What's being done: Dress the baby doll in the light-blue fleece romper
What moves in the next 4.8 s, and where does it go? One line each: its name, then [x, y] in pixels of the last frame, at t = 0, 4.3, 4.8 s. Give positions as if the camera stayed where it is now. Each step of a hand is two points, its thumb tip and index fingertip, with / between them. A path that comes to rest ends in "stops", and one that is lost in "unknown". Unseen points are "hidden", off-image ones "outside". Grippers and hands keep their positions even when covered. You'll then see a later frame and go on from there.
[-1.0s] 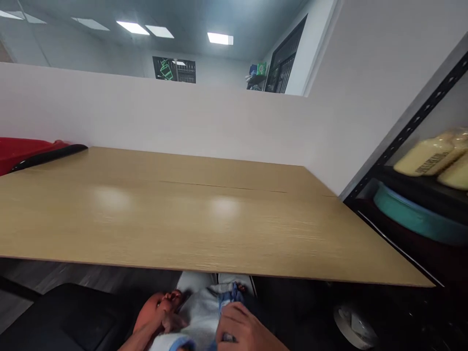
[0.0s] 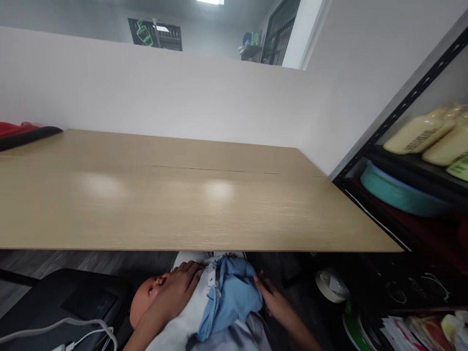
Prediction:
baby doll in white clothes: [192, 312] [154, 309] [132, 292]

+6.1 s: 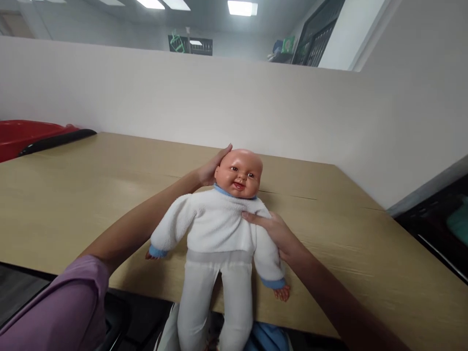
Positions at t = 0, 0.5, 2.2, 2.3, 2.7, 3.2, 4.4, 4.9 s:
baby doll in white clothes: [222, 244] [227, 223] [234, 196] stops
light-blue fleece romper: [265, 338] hidden hidden hidden hidden outside outside outside
left hand: [231, 145]/[250, 168] [237, 149]/[246, 166] [233, 153]/[232, 158] [238, 159]/[236, 163] unknown
right hand: [242, 214]/[240, 212] [253, 210]/[252, 204] [280, 219]/[284, 200] [281, 218]/[281, 203] unknown

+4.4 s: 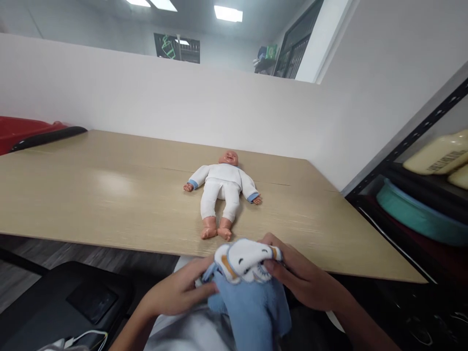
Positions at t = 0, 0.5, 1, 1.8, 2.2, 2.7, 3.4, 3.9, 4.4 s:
light-blue fleece romper: [249, 292] [237, 265] [226, 247] [209, 259] [215, 256] [216, 238] [216, 244] [217, 236] [228, 222]
left hand: [221, 289]/[231, 265] [221, 258]/[227, 233] [201, 231]/[224, 223] [179, 251]/[207, 237] [192, 280]/[215, 257] [211, 227]/[206, 233] [201, 233]/[203, 216] [200, 227]/[207, 208] [205, 211]/[211, 205]
right hand: [262, 265]/[257, 268] [245, 248]/[240, 239] [236, 235]/[226, 221] [215, 261]/[201, 238] [211, 240]/[205, 234] [209, 227]/[205, 220] [222, 238]/[213, 224] [218, 227]/[209, 220] [219, 217]/[224, 205]

